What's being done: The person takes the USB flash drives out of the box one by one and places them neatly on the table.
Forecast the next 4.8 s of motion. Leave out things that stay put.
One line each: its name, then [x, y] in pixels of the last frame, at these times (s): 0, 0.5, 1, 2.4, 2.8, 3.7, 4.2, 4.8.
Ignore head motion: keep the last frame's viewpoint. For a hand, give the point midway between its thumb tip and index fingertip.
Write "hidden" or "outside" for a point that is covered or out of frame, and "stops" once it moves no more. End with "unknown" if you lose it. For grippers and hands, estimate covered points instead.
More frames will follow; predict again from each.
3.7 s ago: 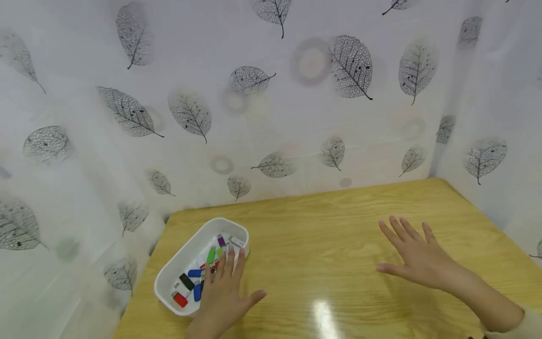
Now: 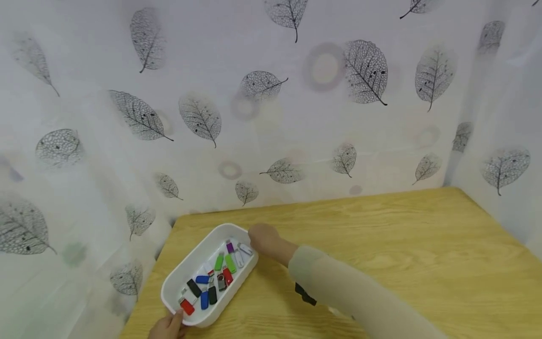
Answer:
white plastic box: [210, 275] [219, 275] [230, 276] [282, 268] [298, 267] [328, 268] stops
right hand: [255, 243] [264, 246] [278, 253] [333, 266] [350, 271] [384, 285] [382, 283] [374, 270]

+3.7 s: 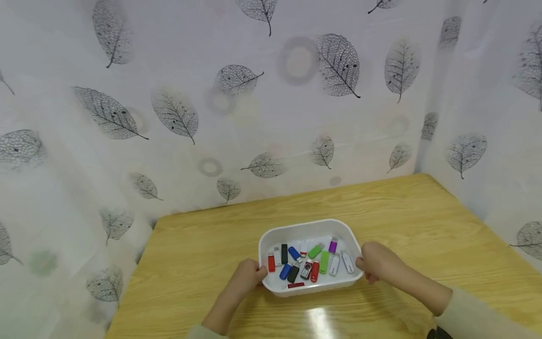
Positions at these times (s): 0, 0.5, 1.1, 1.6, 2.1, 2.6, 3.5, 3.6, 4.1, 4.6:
purple USB flash drive: [333, 246] [333, 246] [333, 246] [333, 246] [333, 246] [323, 248] [328, 230] [329, 227] [332, 216] hidden
right hand: [363, 268] [361, 267] [353, 255] [326, 240] [321, 244] [319, 248] [311, 249] [313, 249] [330, 217] [357, 207]

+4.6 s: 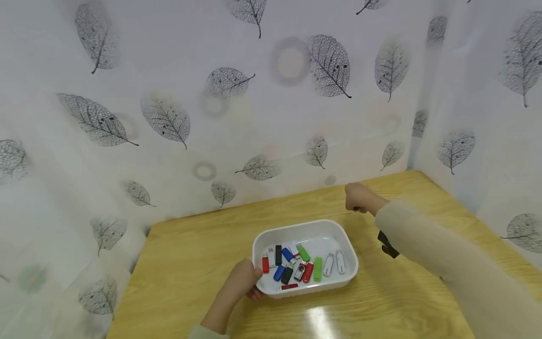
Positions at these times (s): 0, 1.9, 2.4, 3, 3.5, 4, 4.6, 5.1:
green USB flash drive: [303, 252] [303, 252] [303, 252] [303, 252] [303, 255] [307, 255] [314, 235] [344, 214]
right hand: [352, 206] [342, 199] [320, 217] [301, 247] [300, 253] [300, 254] [308, 232] [339, 211]

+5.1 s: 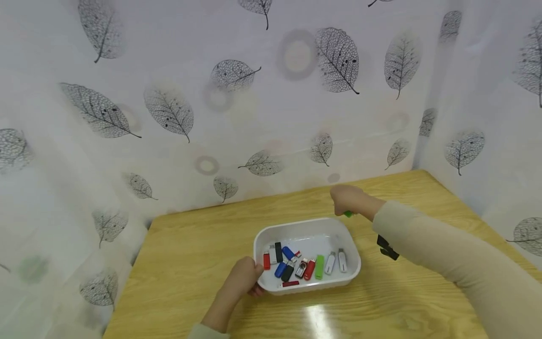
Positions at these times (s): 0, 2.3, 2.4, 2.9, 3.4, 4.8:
green USB flash drive: [348, 213] [367, 206] stops
right hand: [343, 210] [365, 200] [361, 202] [340, 215] [331, 250] [322, 253]

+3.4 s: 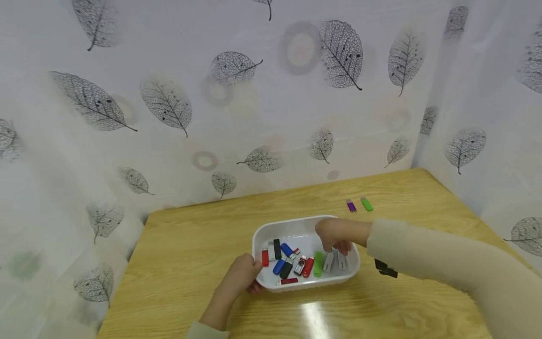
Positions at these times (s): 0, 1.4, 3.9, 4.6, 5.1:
white swivel USB flash drive: [329, 261] [331, 256] hidden [382, 201] [382, 201]

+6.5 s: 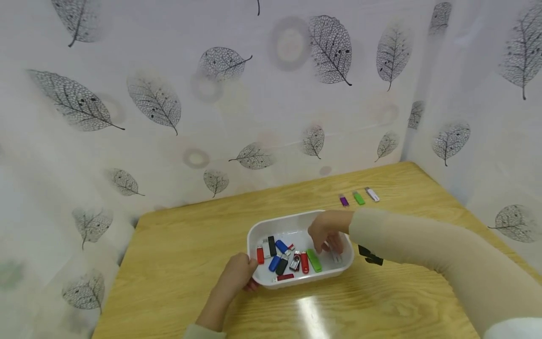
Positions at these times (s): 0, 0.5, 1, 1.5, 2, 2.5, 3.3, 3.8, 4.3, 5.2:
white swivel USB flash drive: [336, 253] [319, 245] [321, 245] [321, 241] [321, 225] [345, 211] hidden hidden hidden [384, 191]
right hand: [323, 251] [309, 237] [313, 242] [310, 237] [314, 220] [341, 209] unknown

